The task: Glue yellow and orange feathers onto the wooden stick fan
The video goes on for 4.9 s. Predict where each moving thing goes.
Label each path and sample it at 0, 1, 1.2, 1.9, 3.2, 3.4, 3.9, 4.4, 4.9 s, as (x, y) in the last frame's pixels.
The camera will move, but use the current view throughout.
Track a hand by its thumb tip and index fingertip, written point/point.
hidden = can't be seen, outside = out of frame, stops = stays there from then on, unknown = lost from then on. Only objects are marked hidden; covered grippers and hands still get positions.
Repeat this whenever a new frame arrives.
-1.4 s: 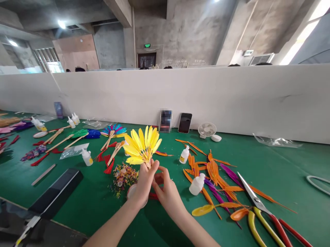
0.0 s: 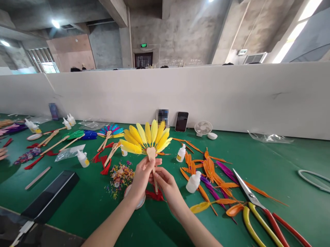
yellow feather fan with wooden handle and red tassel: (151, 150) (154, 153) (154, 153) (155, 154) (157, 155) (157, 155) (157, 155) (158, 155) (160, 157)
left hand: (157, 158)/(159, 157) (160, 161)/(163, 163) (160, 160)/(162, 163) (160, 161)/(163, 165) (163, 162)/(163, 166) (163, 162)/(164, 166) (163, 162)/(164, 166) (164, 163)/(164, 167) (165, 165)/(166, 168)
right hand: (153, 171)/(150, 171) (172, 140)/(176, 144) (172, 140)/(174, 142) (170, 147)/(169, 142) (170, 146)/(168, 142) (169, 147)/(168, 144) (169, 146)/(170, 140) (171, 144)/(167, 142) (175, 139)/(173, 138)

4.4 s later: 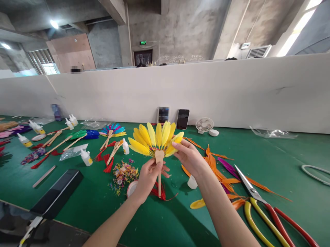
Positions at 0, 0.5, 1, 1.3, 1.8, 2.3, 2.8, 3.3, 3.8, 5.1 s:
yellow feather fan with wooden handle and red tassel: (159, 152) (162, 154) (163, 156) (163, 155) (154, 150) (152, 148) (162, 146) (153, 149) (162, 151) (169, 176)
left hand: (165, 160)/(166, 163) (166, 162)/(167, 165) (167, 164)/(169, 168) (168, 164)/(168, 167) (160, 156)/(162, 159) (158, 156)/(160, 155) (164, 161)/(162, 159) (161, 158)/(162, 161) (161, 176)/(164, 181) unknown
right hand: (172, 142)/(168, 140) (176, 136)/(174, 136) (171, 132)/(173, 133) (170, 131)/(170, 131) (190, 128)/(189, 127) (154, 178)/(153, 181) (158, 176)/(157, 177) (158, 177)/(157, 175) (165, 177)/(163, 181) (177, 209)/(173, 212)

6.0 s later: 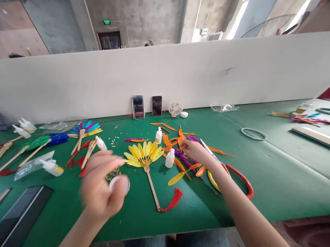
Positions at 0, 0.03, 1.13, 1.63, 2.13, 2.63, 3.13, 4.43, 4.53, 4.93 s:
orange feather: hidden hidden hidden hidden hidden hidden hidden (178, 137) (180, 135) (189, 132)
orange feather: hidden hidden (189, 129) (140, 170) hidden hidden hidden hidden hidden hidden
right hand: (181, 148)/(179, 149) (179, 147)/(176, 147) (186, 133)/(187, 135) (145, 176)/(145, 177) (188, 150)/(187, 155) (180, 143)/(174, 145) (182, 146)/(178, 147) (180, 139)/(180, 138) (181, 138)/(182, 138) (186, 134)/(190, 133)

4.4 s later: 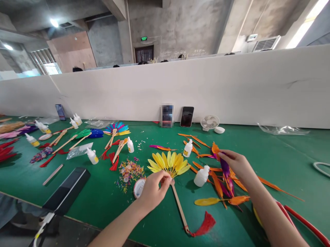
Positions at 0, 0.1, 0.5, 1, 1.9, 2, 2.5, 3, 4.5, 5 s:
yellow feather fan with wooden handle and red tassel: (171, 176) (171, 176) (171, 176) (171, 176) (171, 176) (171, 176) (171, 176) (171, 176) (155, 147) (150, 151)
orange feather: (216, 151) (218, 149) (232, 148) (240, 145) (180, 151) (167, 148) (156, 150) (165, 149) (182, 173) (181, 175)
purple feather: (225, 168) (227, 168) (231, 166) (231, 169) stops
left hand: (170, 177)/(171, 184) (170, 176)/(171, 183) (171, 177)/(171, 183) (170, 176)/(172, 181) (176, 169)/(177, 176) (171, 166)/(171, 172) (165, 162)/(162, 166) (160, 160)/(163, 170) (157, 156)/(155, 166) (153, 164)/(157, 171)
right hand: (218, 153)/(218, 153) (220, 153)/(220, 152) (228, 149)/(233, 149) (238, 147)/(244, 147) (183, 149)/(181, 149) (176, 155)/(174, 153) (161, 170)/(165, 175) (170, 171)/(174, 181) (189, 188)/(194, 198) (218, 202)/(212, 205)

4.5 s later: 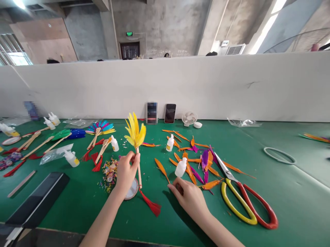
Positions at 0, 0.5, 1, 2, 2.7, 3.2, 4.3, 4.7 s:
yellow feather fan with wooden handle and red tassel: (137, 145) (131, 150) (137, 155) (143, 164) (143, 166) stops
loose yellow feather: hidden (184, 189) (169, 177) (149, 193) (153, 181) (137, 177) (131, 179) (132, 179)
left hand: (139, 154)/(137, 164) (134, 162)/(139, 168) (137, 168)/(141, 175) (147, 180)/(151, 175) (152, 181)/(153, 177) (146, 174)/(145, 180) (150, 176)/(148, 187) (151, 179)/(146, 187)
right hand: (169, 181)/(174, 190) (194, 190)/(189, 193) (175, 183)/(172, 184) (149, 193)/(152, 200) (153, 184)/(149, 185) (153, 183)/(152, 189) (153, 182)/(155, 190) (153, 183)/(155, 189)

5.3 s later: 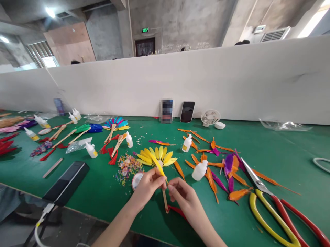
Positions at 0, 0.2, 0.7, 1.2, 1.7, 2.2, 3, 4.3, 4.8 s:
loose yellow feather: (157, 165) (161, 168) (160, 159) (170, 145) (156, 155) (158, 152) (177, 146) (172, 157) (172, 158)
left hand: (169, 176)/(164, 180) (166, 174)/(162, 180) (158, 170)/(159, 178) (146, 166)/(145, 177) (155, 163)/(157, 168) (151, 165)/(154, 170) (153, 178)/(157, 188) unknown
right hand: (167, 183)/(168, 190) (164, 182)/(164, 189) (160, 174)/(162, 185) (170, 163)/(168, 172) (159, 169)/(161, 178) (156, 168)/(155, 172) (169, 149)/(169, 161) (168, 159)/(169, 169) (167, 160)/(167, 170)

